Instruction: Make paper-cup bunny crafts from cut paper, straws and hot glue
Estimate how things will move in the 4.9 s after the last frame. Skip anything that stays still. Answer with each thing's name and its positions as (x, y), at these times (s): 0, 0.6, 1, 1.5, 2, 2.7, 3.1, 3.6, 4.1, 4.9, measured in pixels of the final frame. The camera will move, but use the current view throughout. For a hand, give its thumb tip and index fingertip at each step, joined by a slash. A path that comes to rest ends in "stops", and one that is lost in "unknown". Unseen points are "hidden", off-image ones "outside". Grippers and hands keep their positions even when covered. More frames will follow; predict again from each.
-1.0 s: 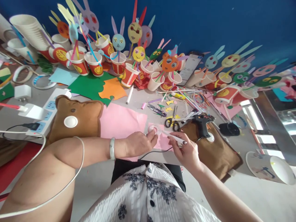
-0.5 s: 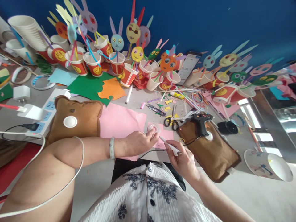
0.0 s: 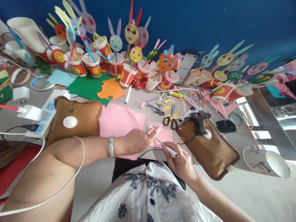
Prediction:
white marker pen: (168, 149) (157, 150) (155, 149) (157, 150) (166, 150) (171, 123) (166, 120) (208, 123) (197, 130) (175, 127)
small clear tape roll: (152, 128) (152, 128) (152, 128) (152, 128) (152, 128) (154, 129) (154, 129) (187, 124) (174, 133) (163, 133)
left hand: (147, 137)/(159, 128) (152, 137)/(157, 123) (150, 137)/(156, 123) (151, 137)/(156, 125) (148, 134)/(156, 124) (149, 134)/(158, 125) (150, 142)/(151, 145) (148, 146)/(150, 146) (150, 144)/(147, 145) (146, 142)/(147, 145)
right hand: (164, 148)/(164, 145) (161, 151)/(152, 144) (159, 148)/(149, 142) (163, 151)/(152, 145) (169, 152)/(162, 147) (157, 135)/(161, 127) (153, 133)/(158, 126) (187, 131)/(202, 125) (172, 141)/(185, 130) (163, 139)/(165, 129)

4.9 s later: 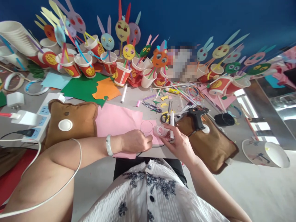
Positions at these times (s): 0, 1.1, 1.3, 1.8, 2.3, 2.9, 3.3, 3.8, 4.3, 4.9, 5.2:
white marker pen: (172, 123) (180, 125) (180, 126) (191, 125) (202, 123) (177, 128) (170, 127) (177, 126) (176, 126) (176, 126) (169, 130)
small clear tape roll: (161, 131) (165, 130) (165, 131) (173, 127) (181, 123) (162, 133) (158, 134) (163, 131) (163, 131) (163, 132) (156, 136)
left hand: (144, 141)/(145, 144) (149, 131)/(151, 130) (147, 132)/(149, 133) (144, 143)/(143, 145) (145, 141)/(141, 144) (145, 127)/(150, 123) (143, 125)/(148, 122) stops
right hand: (160, 136)/(163, 127) (165, 137)/(170, 127) (164, 138)/(170, 128) unknown

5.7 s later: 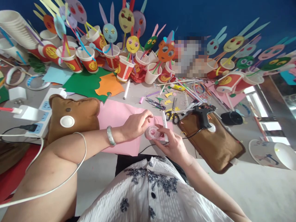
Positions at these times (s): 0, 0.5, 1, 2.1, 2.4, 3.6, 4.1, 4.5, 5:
white marker pen: (165, 126) (179, 122) (183, 121) (175, 123) (178, 108) (190, 72) (197, 63) (181, 109) (170, 112)
small clear tape roll: (153, 133) (165, 127) (169, 126) (163, 129) (165, 116) (140, 90) stops
small red cap: hidden hidden hidden hidden hidden hidden hidden (168, 118) (160, 121)
left hand: (147, 119)/(152, 118) (149, 124)/(153, 124) (153, 148)/(150, 140) (152, 151)/(148, 143) (153, 150)/(147, 143) (153, 150)/(147, 143) (153, 148)/(146, 143) (153, 149)/(145, 144) (153, 151)/(149, 143)
right hand: (154, 138)/(157, 130) (165, 133)/(169, 125) (169, 132)/(173, 123) (164, 135)/(166, 127) (165, 121)/(166, 112) (180, 84)/(182, 76) (175, 77)/(183, 70) (169, 120)/(175, 116) (159, 123)/(163, 119)

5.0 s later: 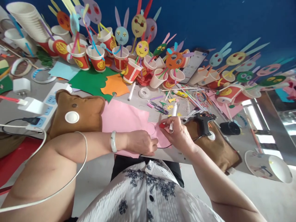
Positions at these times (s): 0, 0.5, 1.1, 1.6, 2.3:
white marker pen: (173, 117) (165, 118) (174, 119) stops
left hand: (154, 155)/(150, 146) (154, 155)/(150, 147) (154, 155)/(149, 147) (154, 155)/(150, 147) (158, 145)/(152, 137)
right hand: (161, 127)/(166, 124) (159, 128)/(160, 127) (160, 128)/(168, 126) stops

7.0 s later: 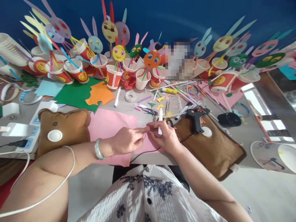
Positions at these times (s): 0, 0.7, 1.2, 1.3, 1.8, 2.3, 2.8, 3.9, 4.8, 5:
white marker pen: (160, 121) (159, 122) (160, 121) (160, 121) (160, 121) (160, 121) (177, 124) (144, 117) (146, 117) (147, 116)
left hand: (142, 138)/(145, 138) (142, 137)/(144, 139) (141, 137)/(144, 138) (142, 138)/(144, 138) (142, 139)/(143, 139) (142, 139)/(142, 140) (140, 141)/(145, 137) (140, 141)/(141, 141) (139, 142)/(139, 142) (139, 144)/(140, 142)
right hand: (151, 131)/(154, 129) (150, 130)/(154, 129) (150, 130)/(154, 129) (150, 130)/(154, 129) (150, 130)/(154, 129) (151, 130)/(153, 128) (170, 127)/(164, 114) (141, 118)/(146, 122) (143, 118)/(148, 121) (144, 116)/(149, 120)

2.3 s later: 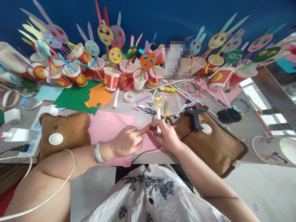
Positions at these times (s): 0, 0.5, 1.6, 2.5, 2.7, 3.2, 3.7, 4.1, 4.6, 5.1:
white marker pen: (159, 120) (175, 123) (142, 117) (145, 117) (146, 116) (152, 116) (157, 120) (158, 122) (163, 129) (162, 139)
left hand: (142, 139)/(142, 140) (140, 141)/(145, 137) (140, 141)/(141, 141) (139, 142)/(139, 142) (139, 144)/(140, 142) (139, 146)/(140, 141) stops
right hand: (150, 130)/(152, 127) (168, 125)/(162, 113) (139, 118)/(145, 122) (142, 118)/(147, 121) (143, 117)/(148, 120) (148, 117)/(153, 121) (152, 120)/(151, 127) (152, 122)/(153, 126) (157, 129)/(156, 128) (157, 137)/(155, 135)

